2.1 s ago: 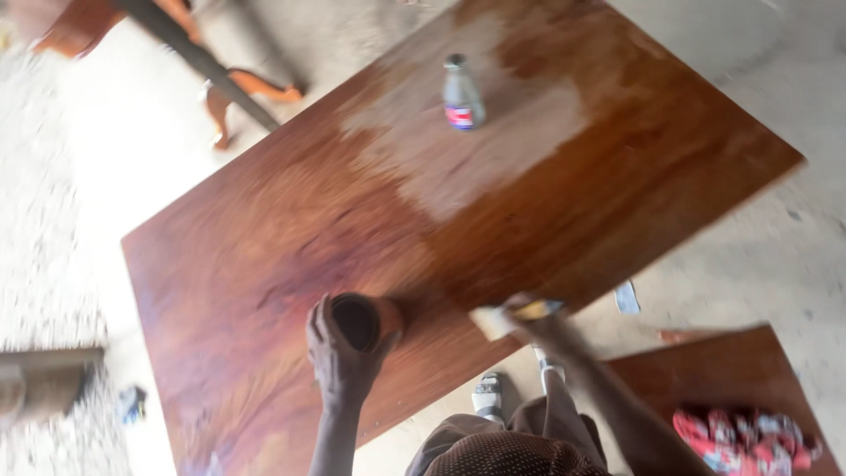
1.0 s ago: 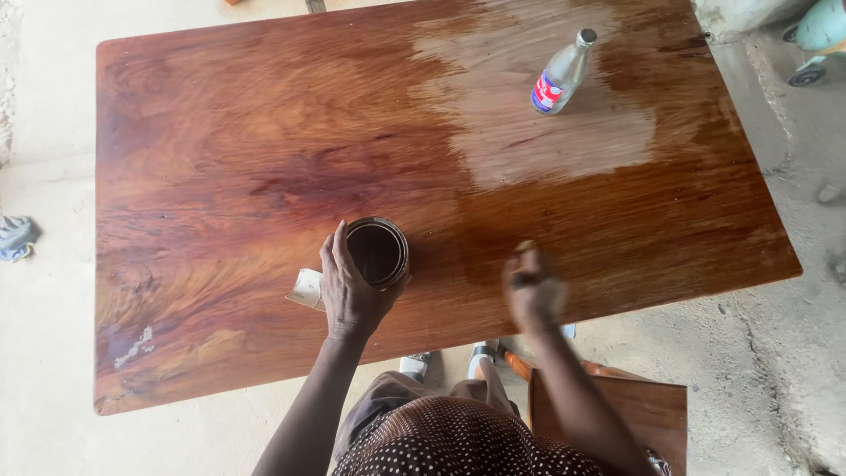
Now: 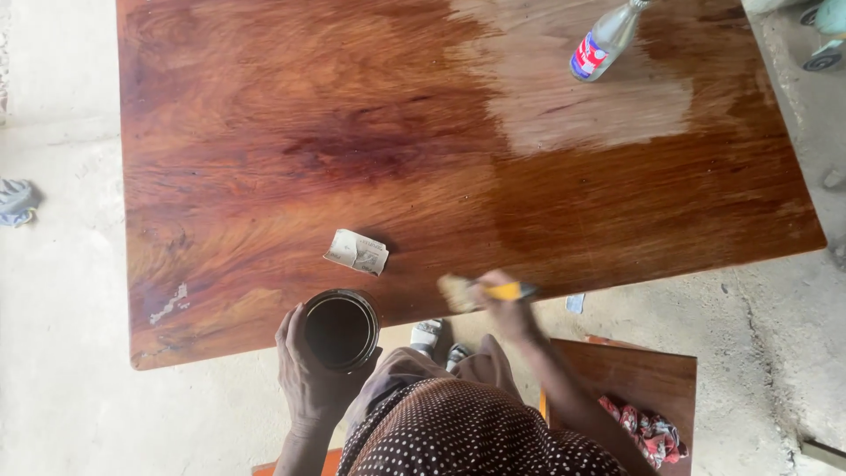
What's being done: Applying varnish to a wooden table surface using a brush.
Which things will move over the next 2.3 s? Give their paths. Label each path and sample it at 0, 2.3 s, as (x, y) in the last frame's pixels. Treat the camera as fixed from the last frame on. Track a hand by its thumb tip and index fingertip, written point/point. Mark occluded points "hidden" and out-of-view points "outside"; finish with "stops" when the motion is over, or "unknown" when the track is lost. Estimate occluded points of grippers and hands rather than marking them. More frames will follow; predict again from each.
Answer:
yellow-handled paintbrush: (486, 292) (440, 268)
open tin can of varnish: (338, 331) (274, 298)
left hand: (377, 352)/(298, 304) (297, 344)/(259, 255)
right hand: (476, 290)/(478, 291) (421, 265)/(423, 265)

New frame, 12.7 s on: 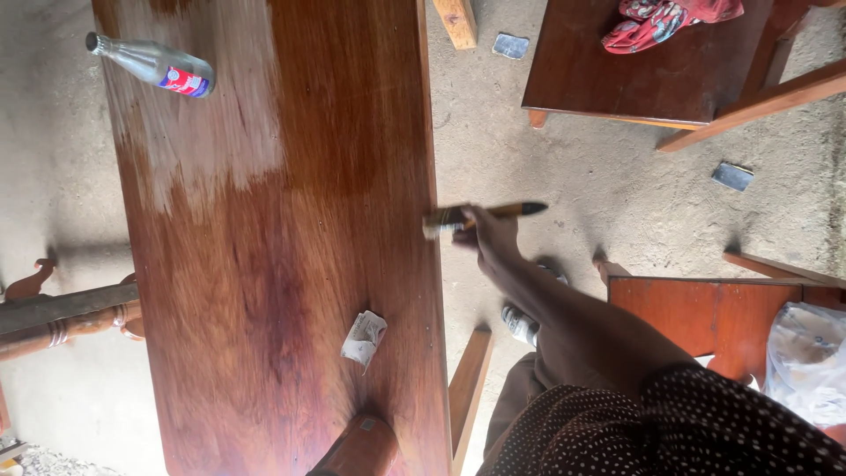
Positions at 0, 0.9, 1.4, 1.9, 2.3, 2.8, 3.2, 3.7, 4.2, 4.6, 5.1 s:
yellow-handled paintbrush: (481, 216) (492, 307) (509, 332) (500, 425) (493, 436) (496, 382) outside (441, 340) (451, 237) (453, 375) (429, 216)
open tin can of varnish: hidden hidden (358, 465) (357, 462) (357, 463) (360, 467) (351, 470) stops
right hand: (467, 207)/(468, 210) (477, 302)/(475, 302) (489, 338)/(489, 335) (488, 429)/(484, 425) (485, 437)/(476, 429) (483, 389)/(481, 386) outside/(452, 468) (441, 339)/(444, 344) (436, 256)/(461, 251) (444, 364)/(447, 357) (421, 227)/(430, 219)

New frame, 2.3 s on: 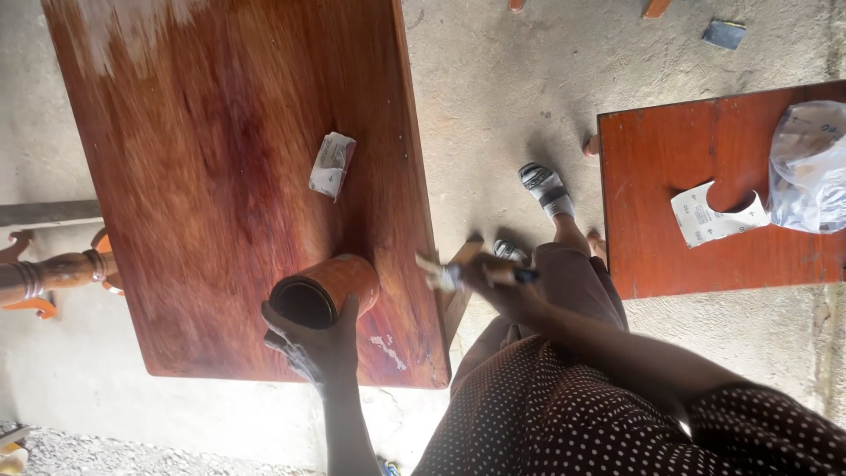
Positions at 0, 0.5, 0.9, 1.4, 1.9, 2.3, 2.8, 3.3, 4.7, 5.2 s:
yellow-handled paintbrush: (473, 274) (470, 203) (443, 305) (402, 147) (406, 35) (422, 195) (377, 8) (380, 30) (384, 357) (336, 298)
open tin can of varnish: (324, 294) (327, 296) (316, 295) (307, 300) (308, 298) (311, 293) (309, 295) (302, 320) outside outside
left hand: (355, 297)/(262, 302) (357, 297)/(265, 303) (351, 294)/(258, 303) (347, 294)/(253, 307) (348, 292)/(251, 305) (351, 288)/(255, 301) (348, 291)/(259, 304) (342, 309)/(253, 345) outside outside
right hand: (465, 276)/(455, 269) (456, 211)/(454, 212) (441, 307)/(429, 297) (402, 144)/(407, 153) (391, 61)/(420, 60) (411, 183)/(414, 179) (371, 24)/(380, 14) (372, 48)/(382, 44) (381, 369)/(380, 360) (337, 304)/(337, 298)

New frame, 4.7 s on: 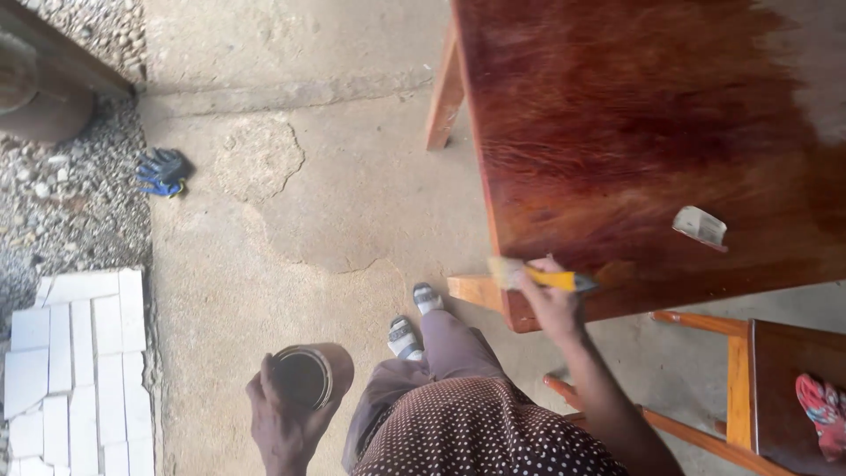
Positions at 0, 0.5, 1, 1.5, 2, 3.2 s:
yellow-handled paintbrush: (541, 278) (576, 222) (567, 185) (531, 185) (509, 219) (472, 153)
open tin can of varnish: (309, 376) (291, 347) (290, 236) (273, 198) (254, 161) (215, 147)
left hand: (342, 392)/(259, 359) (319, 362)/(242, 326) (314, 259)/(244, 208) (295, 224)/(234, 157) (269, 191)/(220, 118) (227, 173)/(182, 104)
right hand: (525, 272)/(527, 269) (566, 221)/(575, 223) (542, 182)/(544, 183) (532, 177)/(531, 179) (497, 210)/(499, 211) (475, 157)/(477, 163)

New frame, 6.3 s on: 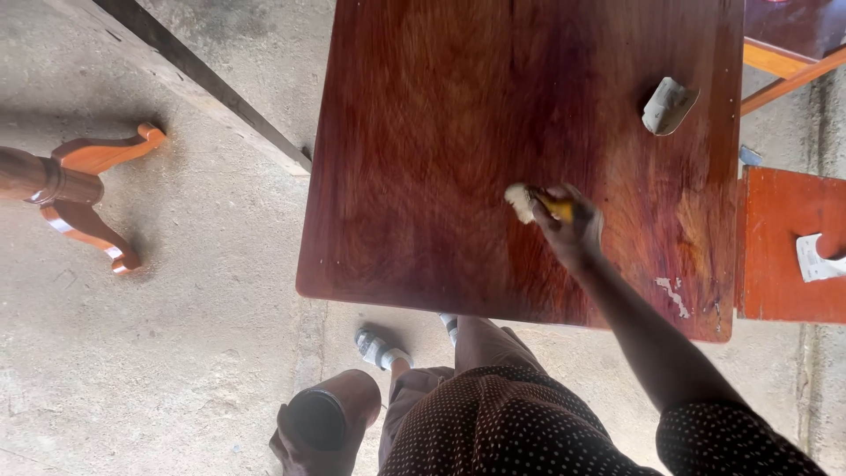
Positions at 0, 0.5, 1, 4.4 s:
yellow-handled paintbrush: (542, 205) (530, 285) (515, 246) (471, 220)
right hand: (535, 196)/(539, 195) (514, 297)/(512, 297) (505, 240)/(510, 232) (451, 222)/(456, 219)

